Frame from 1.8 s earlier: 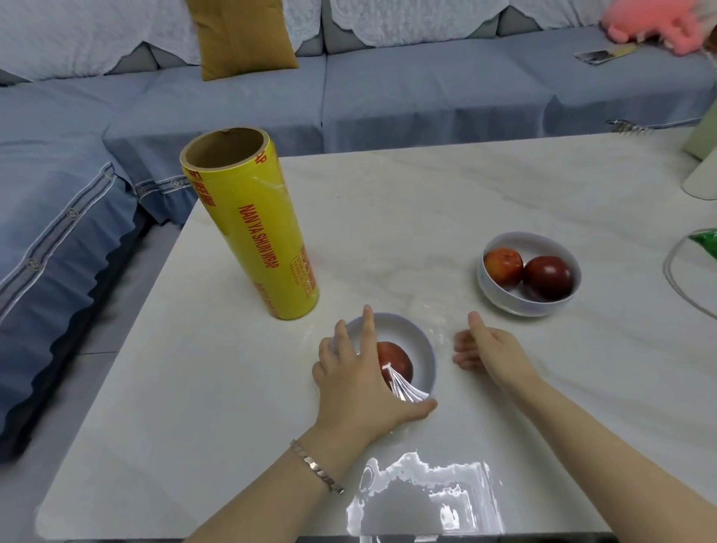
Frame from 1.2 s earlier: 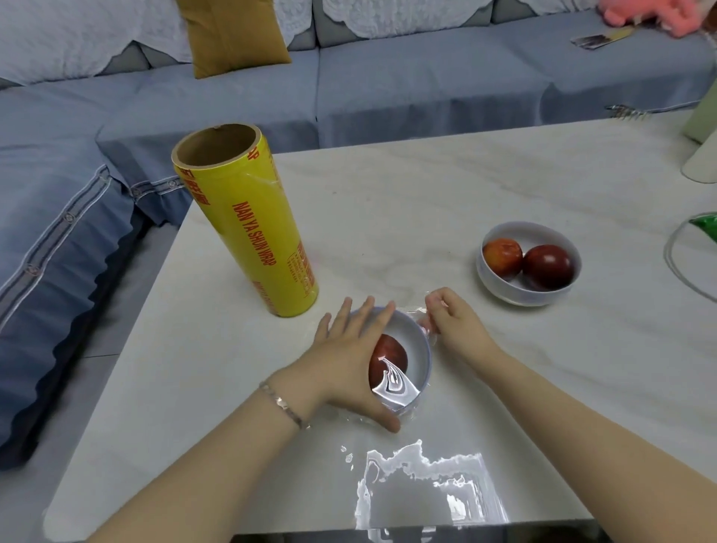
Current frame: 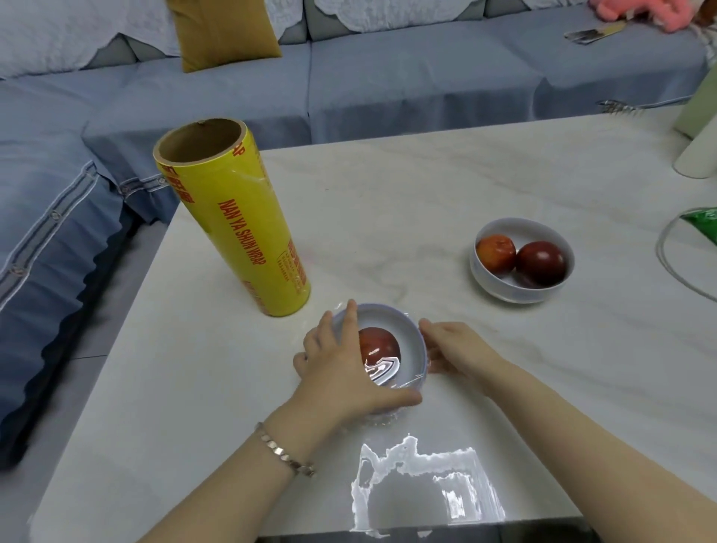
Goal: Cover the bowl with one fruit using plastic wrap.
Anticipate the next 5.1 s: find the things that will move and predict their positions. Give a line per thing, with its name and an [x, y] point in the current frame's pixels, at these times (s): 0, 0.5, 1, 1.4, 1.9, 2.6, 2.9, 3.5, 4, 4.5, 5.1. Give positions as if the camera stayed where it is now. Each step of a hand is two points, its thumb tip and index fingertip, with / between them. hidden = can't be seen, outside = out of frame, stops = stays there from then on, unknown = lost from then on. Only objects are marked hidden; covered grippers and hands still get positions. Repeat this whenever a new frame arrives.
blue and white bowl with one nectarine: [379, 354] [380, 356] [380, 354] [377, 370] [377, 368] [376, 359] [373, 357] [373, 358] [372, 362] [373, 370] [392, 390]
clear plastic wrap sheet: [388, 357] [394, 358] [392, 356] [387, 370] [392, 372] [391, 362] [389, 357] [391, 362] [385, 364] [385, 363] [406, 373]
left hand: [420, 396]/[352, 292] [397, 414]/[370, 292] [409, 408]/[366, 296] [406, 378]/[343, 304] [394, 426]/[392, 305] [409, 409]/[375, 299] [419, 397]/[363, 297] [411, 403]/[369, 289] [406, 380]/[362, 293] [359, 299]/[351, 315] [396, 370]/[381, 335]
right hand: [415, 320]/[411, 341] [431, 299]/[427, 310] [428, 312]/[428, 326] [413, 332]/[423, 358] [428, 321]/[435, 342] [433, 310]/[462, 333] [441, 313]/[453, 340] [451, 335]/[447, 351] [443, 324]/[446, 334] [411, 347]/[422, 363] [422, 334]/[408, 342]

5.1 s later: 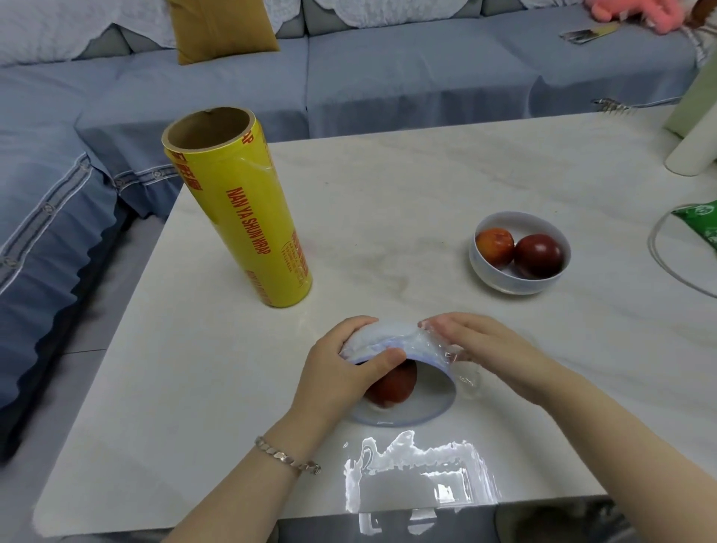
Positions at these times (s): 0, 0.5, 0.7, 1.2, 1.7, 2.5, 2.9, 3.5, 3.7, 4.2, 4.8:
blue and white bowl with one nectarine: [398, 374] [398, 373] [404, 379] [397, 379] [387, 366] [395, 384] [395, 376] [393, 395] [390, 393] [392, 408] [413, 402]
clear plastic wrap sheet: [411, 358] [411, 352] [415, 356] [410, 367] [390, 359] [399, 370] [400, 364] [406, 370] [407, 374] [409, 381] [417, 388]
left hand: [403, 354]/[386, 322] [404, 349]/[393, 333] [404, 348]/[405, 329] [389, 351]/[375, 312] [373, 340]/[365, 310] [389, 324]/[394, 307] [413, 352]/[384, 306] [406, 384]/[389, 331] [404, 383]/[388, 332] [400, 383]/[391, 340] [425, 405]/[414, 333]
right hand: [426, 321]/[412, 330] [430, 280]/[441, 289] [428, 263]/[437, 277] [428, 345]/[420, 350] [377, 365]/[367, 296] [409, 355]/[403, 321] [390, 307]/[424, 336] [409, 312]/[425, 326] [416, 336]/[445, 355] [422, 322]/[431, 319] [399, 333]/[416, 334]

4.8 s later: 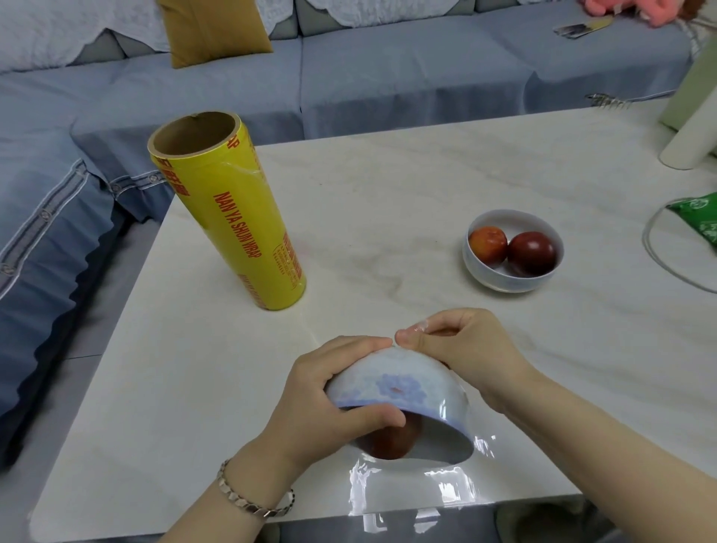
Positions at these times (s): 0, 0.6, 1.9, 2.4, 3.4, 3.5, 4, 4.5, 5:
blue and white bowl with one nectarine: [400, 404] [390, 391] [380, 376] [398, 394] [377, 408] [378, 409] [387, 404] [383, 394] [382, 400]
clear plastic wrap sheet: [406, 390] [392, 384] [382, 370] [398, 386] [388, 394] [388, 394] [395, 390] [390, 381] [384, 392]
left hand: [410, 407]/[401, 335] [399, 393]/[391, 324] [331, 329]/[344, 314] [380, 344]/[385, 329] [374, 378]/[366, 343] [376, 378]/[367, 343] [396, 370]/[389, 347] [381, 367]/[368, 326] [377, 370]/[372, 338]
right hand: [389, 334]/[405, 336] [402, 402]/[394, 349] [413, 362]/[395, 316] [410, 352]/[402, 323] [410, 349]/[413, 363] [414, 350]/[419, 363] [381, 341]/[413, 353] [373, 305]/[399, 326] [386, 336]/[352, 345]

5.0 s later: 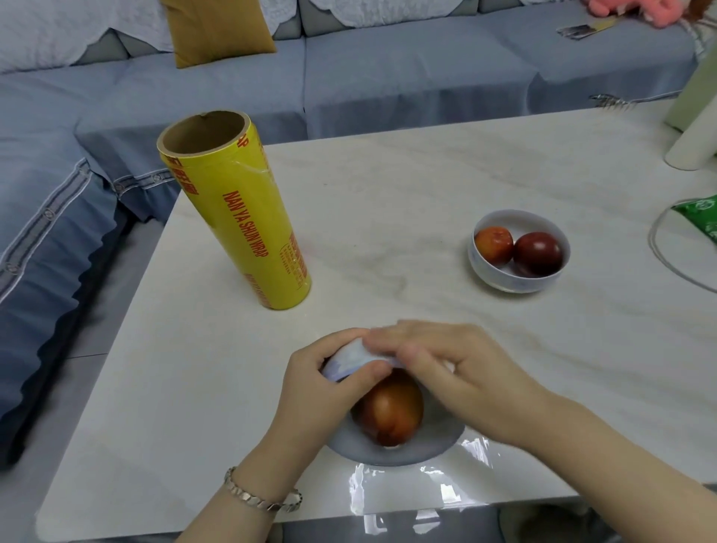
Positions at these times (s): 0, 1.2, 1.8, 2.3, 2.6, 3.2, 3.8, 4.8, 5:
blue and white bowl with one nectarine: [393, 399] [400, 403] [392, 414] [397, 421] [400, 406] [397, 404] [400, 385] [395, 420] [395, 426]
clear plastic wrap sheet: [395, 391] [405, 388] [404, 396] [407, 403] [405, 393] [399, 396] [406, 376] [407, 397] [407, 406]
left hand: [389, 369]/[382, 337] [379, 356]/[383, 341] [386, 375]/[391, 359] [390, 379]/[397, 359] [397, 388]/[382, 340] [386, 374]/[384, 342] [354, 323]/[371, 330] [396, 380]/[384, 347] [399, 385]/[387, 350]
right hand: [398, 335]/[363, 343] [427, 340]/[424, 340] [413, 323]/[425, 339] [408, 314]/[423, 333] [387, 322]/[405, 341] [403, 364]/[365, 348] [422, 352]/[416, 324] [417, 322]/[436, 340] [418, 342]/[430, 370]

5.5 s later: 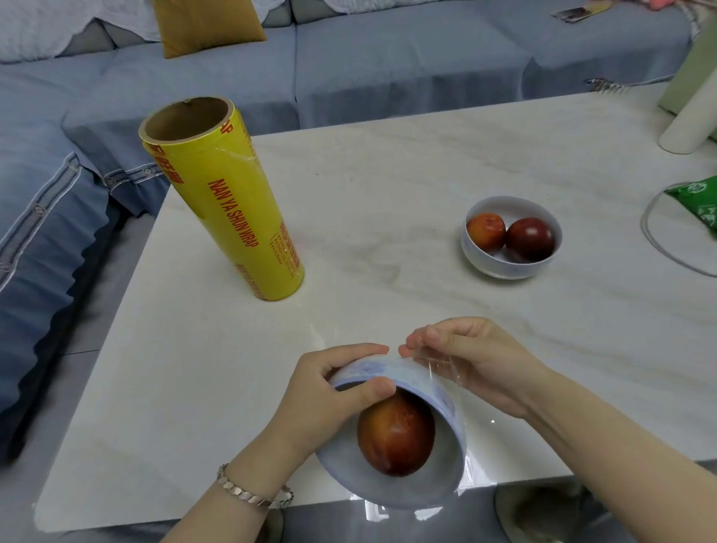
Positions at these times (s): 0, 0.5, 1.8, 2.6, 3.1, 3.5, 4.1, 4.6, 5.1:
blue and white bowl with one nectarine: [391, 431] [395, 420] [386, 414] [387, 398] [385, 396] [388, 408] [396, 413] [396, 418] [388, 411]
clear plastic wrap sheet: [404, 412] [402, 406] [389, 406] [392, 387] [393, 381] [401, 389] [408, 398] [401, 406] [391, 406]
left hand: [395, 386]/[396, 354] [404, 405]/[400, 342] [371, 374]/[366, 342] [375, 337]/[376, 334] [387, 366]/[372, 335] [394, 383]/[381, 344] [411, 399]/[393, 351] [404, 404]/[394, 351] [391, 393]/[381, 349]
right hand: [421, 335]/[411, 347] [397, 340]/[407, 361] [379, 400]/[364, 363] [396, 365]/[393, 335] [398, 321]/[417, 342] [397, 319]/[412, 344] [401, 359]/[441, 372] [393, 329]/[404, 353] [434, 319]/[432, 319]

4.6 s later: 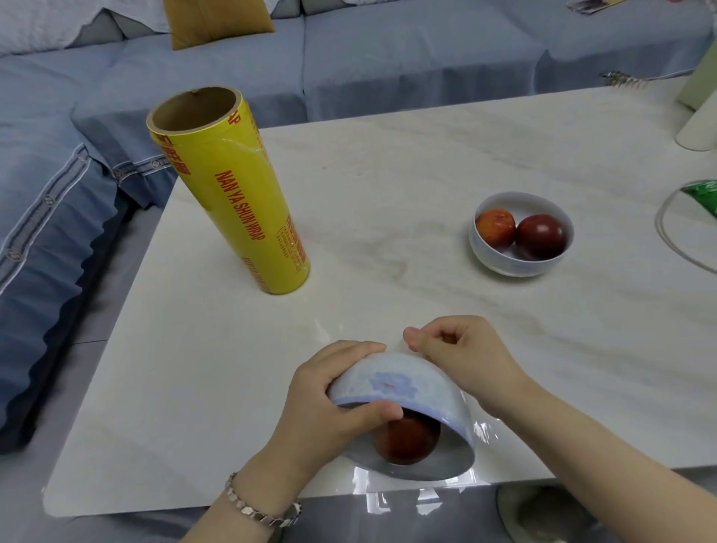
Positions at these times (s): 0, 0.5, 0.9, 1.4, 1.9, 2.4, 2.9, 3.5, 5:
blue and white bowl with one nectarine: [402, 415] [394, 408] [393, 394] [396, 391] [386, 387] [386, 402] [393, 408] [396, 411] [377, 384]
clear plastic wrap sheet: [407, 403] [397, 403] [396, 388] [398, 384] [392, 377] [399, 385] [403, 391] [399, 398] [378, 378]
left hand: [410, 401]/[400, 347] [398, 390]/[388, 345] [368, 352]/[368, 326] [379, 330]/[386, 310] [383, 349]/[368, 320] [380, 374]/[374, 338] [389, 372]/[384, 341] [383, 383]/[380, 342] [334, 335]/[343, 324]
right hand: [400, 325]/[410, 350] [441, 316]/[439, 316] [411, 353]/[383, 342] [422, 368]/[409, 333] [403, 335]/[408, 341] [421, 324]/[422, 347] [395, 330]/[431, 354] [382, 325]/[405, 350] [420, 333]/[390, 315]

